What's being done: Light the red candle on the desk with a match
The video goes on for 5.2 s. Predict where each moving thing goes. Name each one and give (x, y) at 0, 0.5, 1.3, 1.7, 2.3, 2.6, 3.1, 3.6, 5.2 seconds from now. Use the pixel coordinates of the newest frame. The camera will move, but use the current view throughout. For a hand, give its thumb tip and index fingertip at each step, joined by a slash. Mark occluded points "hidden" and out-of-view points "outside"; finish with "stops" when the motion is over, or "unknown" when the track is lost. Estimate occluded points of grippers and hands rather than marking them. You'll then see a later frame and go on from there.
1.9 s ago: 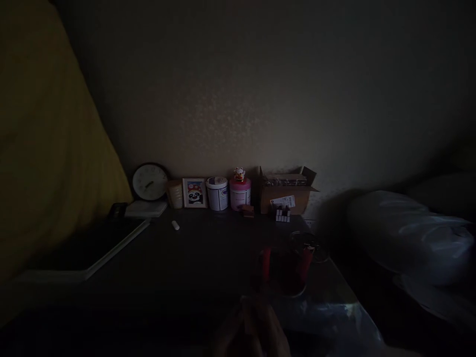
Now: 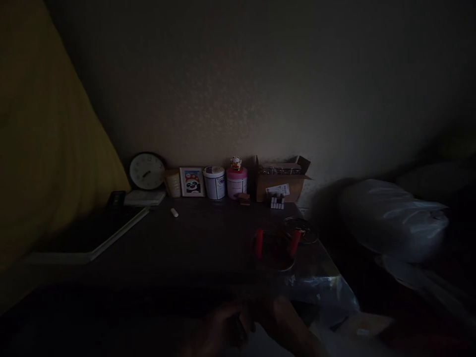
small matchbox: (245, 319) (248, 321) (241, 287) (240, 284) (243, 277) (244, 276) (245, 277) (244, 277) (246, 301)
left hand: (241, 296)/(248, 314) (246, 306)/(250, 321) (232, 278)/(238, 269) (232, 276)/(239, 268) (243, 282)/(240, 266) (236, 278)/(238, 263) (240, 279)/(243, 273) (242, 278)/(245, 273) (243, 297)/(245, 291)
right hand: (252, 306)/(250, 326) (253, 309)/(248, 336) (253, 288)/(254, 288) (250, 288)/(251, 291) (252, 284)/(251, 287) (259, 280)/(254, 278) (259, 283)/(249, 277) (260, 284)/(251, 280) (291, 286)/(283, 285)

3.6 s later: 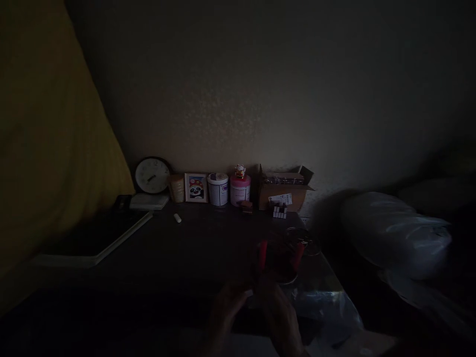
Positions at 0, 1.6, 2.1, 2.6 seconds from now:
small matchbox: (248, 289) (251, 315) (262, 322) (266, 331)
left hand: (246, 290)/(248, 285) (249, 311)/(250, 304) (264, 334)/(259, 316) (258, 319)/(260, 311)
right hand: (263, 297)/(255, 292) (295, 301)/(287, 299) (284, 328)/(274, 328) (290, 313)/(278, 313)

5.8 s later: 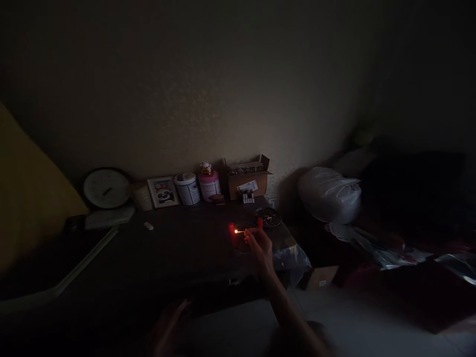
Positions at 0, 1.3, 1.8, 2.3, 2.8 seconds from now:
wooden matchstick: (240, 232) (236, 223) (236, 222) (236, 222) (256, 219)
left hand: (177, 313)/(182, 307) (186, 326)/(184, 306) (174, 314)/(180, 305) (178, 303)/(184, 303) (182, 304)/(185, 300)
right hand: (248, 231)/(247, 235) (241, 220)/(241, 227) (241, 220)/(241, 228) (242, 221)/(242, 228) (262, 220)/(262, 226)

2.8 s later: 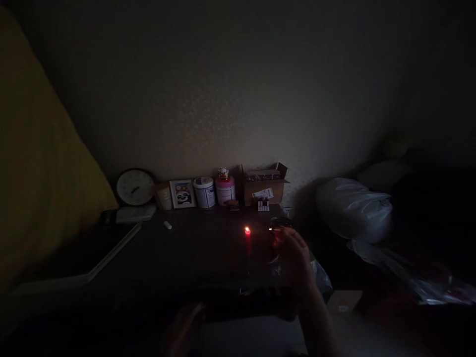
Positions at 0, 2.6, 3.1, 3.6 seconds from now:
small matchbox: (199, 312) (228, 266) (228, 269) (229, 284)
left hand: (196, 308)/(198, 304) (222, 265)/(225, 262) (221, 271)/(225, 263) (231, 292)/(229, 278)

